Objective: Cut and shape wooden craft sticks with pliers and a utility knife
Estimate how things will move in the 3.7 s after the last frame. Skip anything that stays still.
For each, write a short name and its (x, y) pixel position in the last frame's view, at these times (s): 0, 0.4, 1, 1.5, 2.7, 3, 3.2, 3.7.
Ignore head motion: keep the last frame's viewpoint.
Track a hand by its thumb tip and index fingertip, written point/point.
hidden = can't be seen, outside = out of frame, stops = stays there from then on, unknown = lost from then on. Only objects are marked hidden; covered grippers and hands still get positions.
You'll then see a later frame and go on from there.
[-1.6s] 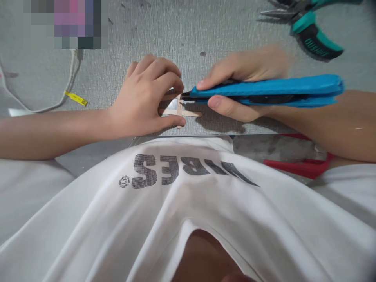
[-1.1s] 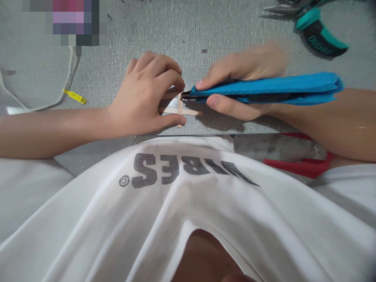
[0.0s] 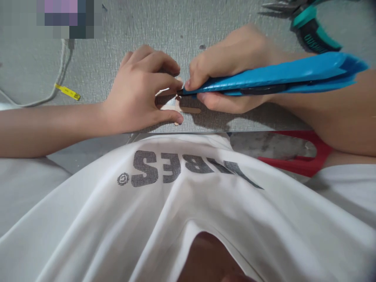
blue utility knife: (273, 79) (273, 79) (257, 97) (264, 90) (271, 83) (270, 79) (271, 70) (266, 81)
right hand: (204, 93)/(191, 92) (204, 93)/(194, 93) (204, 106)/(190, 97) (204, 102)/(190, 91) (197, 97)/(189, 96) (188, 99)/(191, 93) stops

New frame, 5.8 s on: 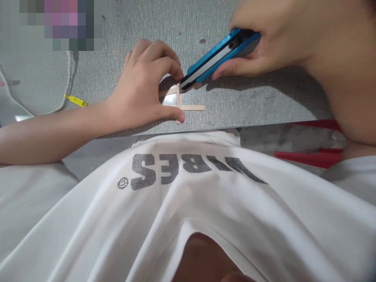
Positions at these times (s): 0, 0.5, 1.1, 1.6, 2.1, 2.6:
blue utility knife: hidden (221, 51) (223, 77) (222, 87) (209, 96) (206, 98)
left hand: (184, 119)/(179, 85) (182, 111)/(180, 78) (188, 110)/(184, 81) stops

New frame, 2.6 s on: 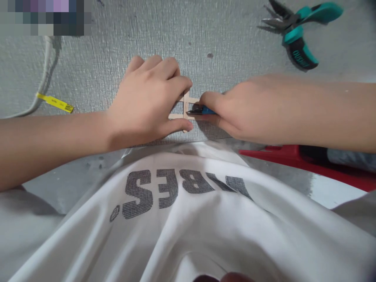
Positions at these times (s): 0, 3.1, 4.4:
left hand: (190, 123)/(185, 100) (188, 116)/(182, 107) (185, 121)/(184, 105)

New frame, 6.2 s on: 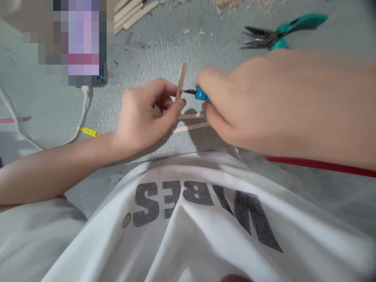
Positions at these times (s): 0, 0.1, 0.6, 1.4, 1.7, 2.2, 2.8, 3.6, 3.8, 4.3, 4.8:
blue utility knife: (201, 94) (200, 96) (202, 103) (231, 47) (240, 60) (216, 97) (216, 100) (219, 98) (216, 96) (213, 92) (165, 82)
wooden craft stick: (180, 88) (178, 84) (183, 84) (180, 55) (191, 62) (180, 73) (184, 81) (188, 82) (186, 79) (169, 60) (142, 20)
wooden craft stick: (189, 117) (189, 117) (189, 117) (189, 117) (189, 117) (189, 117) (189, 117) (189, 117) (189, 117) (180, 117) (167, 96)
wooden craft stick: (192, 127) (192, 127) (192, 127) (192, 127) (192, 127) (192, 127) (192, 127) (192, 127) (192, 127) (186, 127) (155, 92)
left hand: (185, 104)/(180, 102) (181, 95)/(175, 105) (182, 92)/(175, 104) (198, 69)/(175, 87) (202, 77)/(184, 87) (196, 90)/(177, 92) (198, 93)/(182, 99) (205, 100)/(179, 99) (207, 93)/(178, 97) (184, 75)/(163, 61) (166, 57)/(145, 40)
right hand: (200, 115)/(194, 104) (203, 113)/(198, 99) (211, 117)/(206, 109) (207, 59)/(195, 52) (211, 74)/(213, 75) (200, 103)/(177, 97) (198, 103)/(191, 109) (192, 108)/(196, 108) (197, 105)/(190, 105) (192, 118)/(190, 102) (161, 87)/(161, 82)

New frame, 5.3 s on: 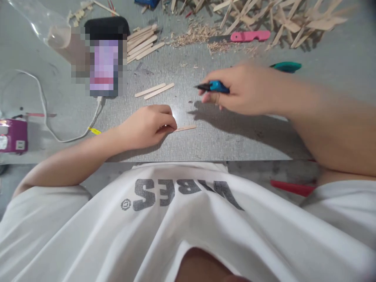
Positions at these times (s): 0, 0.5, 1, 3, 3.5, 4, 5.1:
blue utility knife: (216, 87) (200, 128) (191, 133) hidden (214, 122) (193, 119) (206, 122)
wooden craft stick: (179, 128) (181, 137) (181, 136) hidden (176, 92) (166, 87) (169, 93)
left hand: (170, 127)/(174, 133) (173, 130)/(176, 139) (177, 132)/(177, 137) (171, 128)/(175, 134) unknown
right hand: (198, 97)/(200, 97) (196, 133)/(200, 136) (190, 137)/(197, 141) unknown

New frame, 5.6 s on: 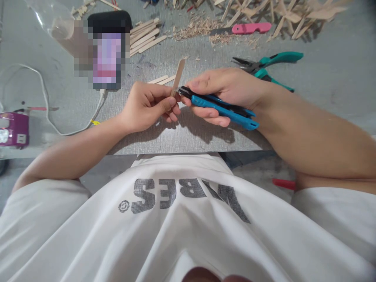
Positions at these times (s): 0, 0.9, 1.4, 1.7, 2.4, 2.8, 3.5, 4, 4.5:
blue utility knife: (219, 108) (204, 111) (208, 113) (211, 113) (197, 97) (198, 95) (199, 94) (200, 93) (200, 91)
wooden craft stick: (176, 85) (173, 79) (174, 83) (174, 83) (177, 81) (181, 86) (178, 87) (183, 80) (183, 81)
left hand: (188, 102)/(182, 106) (184, 88)/(176, 100) (185, 96)/(178, 106) (186, 94)/(177, 108) (173, 99)/(174, 90) (177, 101)/(175, 96) (179, 93)/(168, 99) (182, 100)/(172, 102) (187, 95)/(166, 97)
right hand: (183, 91)/(188, 105) (174, 98)/(183, 105) (177, 94)/(184, 109) (179, 93)/(185, 109) (158, 92)/(183, 98) (169, 93)/(184, 93) (162, 93)/(180, 94) (167, 92)/(181, 95) (177, 93)/(181, 95)

